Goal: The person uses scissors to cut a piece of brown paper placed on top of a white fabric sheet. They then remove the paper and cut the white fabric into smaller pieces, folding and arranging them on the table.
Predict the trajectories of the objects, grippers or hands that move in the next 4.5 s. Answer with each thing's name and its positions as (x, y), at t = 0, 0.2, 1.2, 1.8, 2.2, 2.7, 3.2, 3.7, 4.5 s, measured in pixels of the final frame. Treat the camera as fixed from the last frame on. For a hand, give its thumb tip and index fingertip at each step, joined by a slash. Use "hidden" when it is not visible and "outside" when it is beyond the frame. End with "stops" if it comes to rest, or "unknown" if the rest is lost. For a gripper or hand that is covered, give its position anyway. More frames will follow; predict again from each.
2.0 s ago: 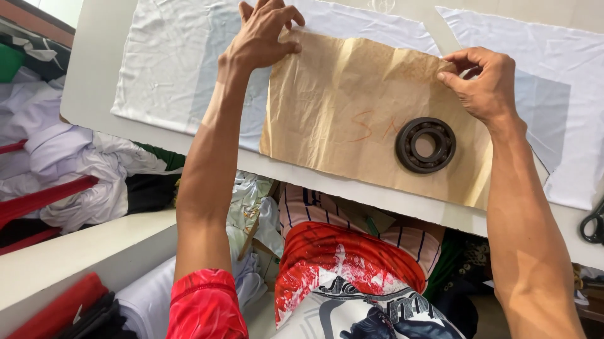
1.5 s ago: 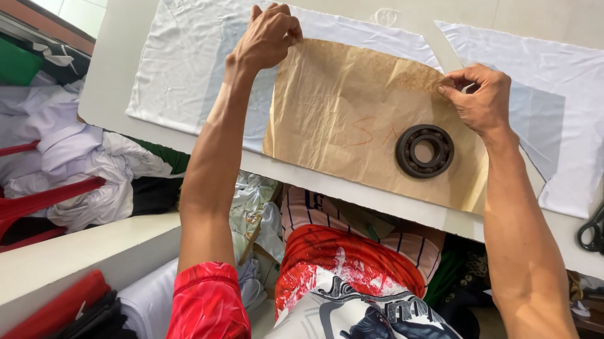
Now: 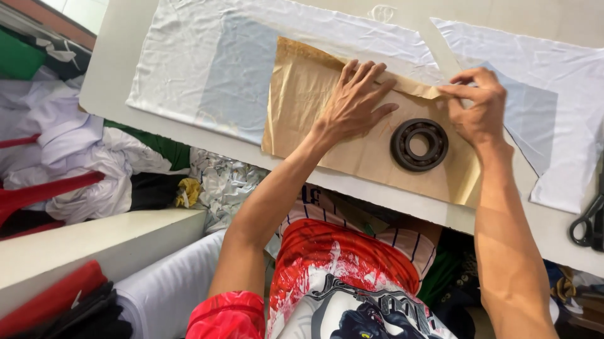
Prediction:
black tailor scissors: (595, 209) (595, 209) outside (519, 106) (511, 93) (504, 90) (507, 91) (500, 90) (492, 85)
right hand: (447, 94)/(440, 88) (533, 141)/(522, 124) outside (549, 149)/(536, 118) (550, 128)/(522, 102) (548, 124)/(519, 96) (553, 126)/(523, 99) (549, 124)/(517, 96) (545, 118)/(512, 91)

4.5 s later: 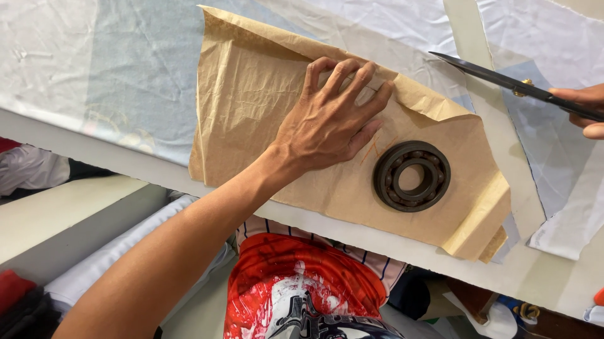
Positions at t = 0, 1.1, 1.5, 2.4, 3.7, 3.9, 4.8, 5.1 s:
black tailor scissors: (528, 89) (513, 80) (505, 74) (492, 68) (456, 51) (447, 48) (434, 36) (421, 34)
left hand: (381, 118)/(386, 86) (379, 118)/(384, 85) (379, 118)/(381, 86) (377, 120)/(380, 88) (378, 122)/(378, 90) (378, 119)/(375, 90) stops
right hand: (577, 134)/(546, 90) (560, 124)/(532, 79) (551, 119)/(522, 73) (537, 116)/(504, 69) (495, 92)/(469, 51) (489, 93)/(460, 47) (474, 77)/(447, 35) (464, 76)/(434, 30)

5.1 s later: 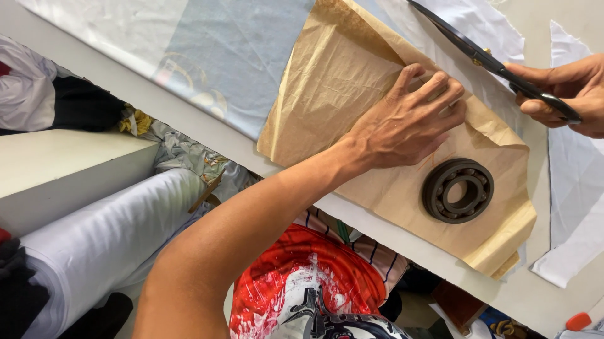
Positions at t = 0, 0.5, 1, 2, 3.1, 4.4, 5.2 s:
black tailor scissors: (493, 64) (484, 55) (473, 48) (446, 24) (424, 11) outside outside
right hand: (525, 110)/(505, 63) (513, 100)/(498, 57) (504, 89)/(488, 44) (480, 67)/(466, 24) (450, 45)/outside (433, 2)/(454, 7) outside

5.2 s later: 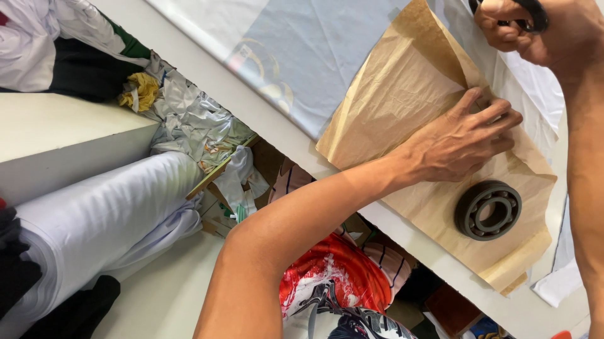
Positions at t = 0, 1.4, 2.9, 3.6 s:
brown paper pattern: (439, 149) (439, 149) (463, 168) outside
black tailor scissors: (514, 8) (565, 98) outside outside
left hand: (489, 158)/(504, 139) (501, 161)/(517, 136) (486, 159)/(512, 121) (603, 115)/(603, 97)
right hand: (486, 9)/(512, 19) (539, 161)/(577, 116) (578, 274)/outside (536, 308)/(548, 307)

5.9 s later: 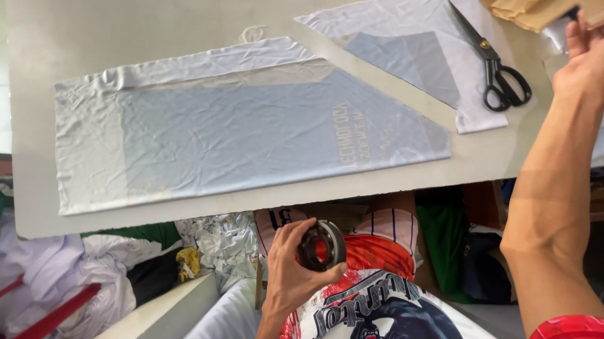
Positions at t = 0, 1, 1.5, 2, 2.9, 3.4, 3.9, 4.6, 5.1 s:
dark metal ball bearing: (322, 247) (401, 25) (405, 26) (400, 27) stops
large white and pale blue fabric panel: (241, 134) (241, 134) (241, 134) (241, 134) (226, 136) (199, 140) (219, 145) (195, 142) (221, 142)
left hand: (347, 266)/(314, 219) (415, 39)/outside (413, 41)/(404, 3) (408, 27)/outside outside/(37, 206) outside/(37, 208) (1, 204)/(37, 210) outside/(35, 208) (5, 200)/(37, 209)
right hand: (601, 29)/(600, 14) (510, 139)/(498, 156) (504, 137)/(495, 155) (500, 137)/(492, 155) (374, 103)/(382, 102) (341, 124)/(361, 129) (368, 125)/(385, 131) (272, 108)/(287, 108) (316, 129)/(339, 135)

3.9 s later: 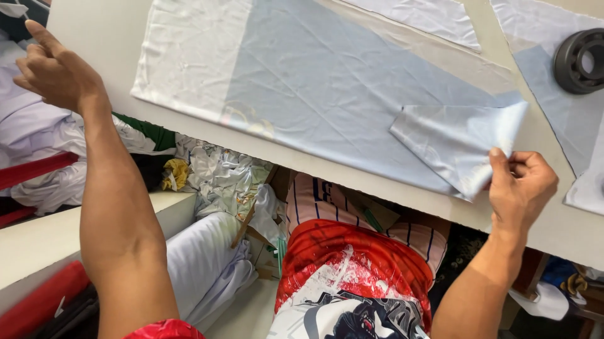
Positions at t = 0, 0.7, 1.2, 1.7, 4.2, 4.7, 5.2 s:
black tailor scissors: hidden hidden hidden hidden hidden (401, 264) (386, 251)
large white and pale blue fabric panel: (316, 87) (320, 78) (320, 84) (415, 112) (438, 118) stops
left hand: (26, 28)/(61, 55) (24, 23)/(61, 52) (32, 25)/(61, 54) (35, 24)/(64, 55) (38, 19)/(59, 51) (54, 34)/(72, 52) unknown
right hand: (492, 148)/(501, 162) (452, 90)/(457, 96) (434, 125)/(451, 142) (555, 147)/(575, 136) unknown

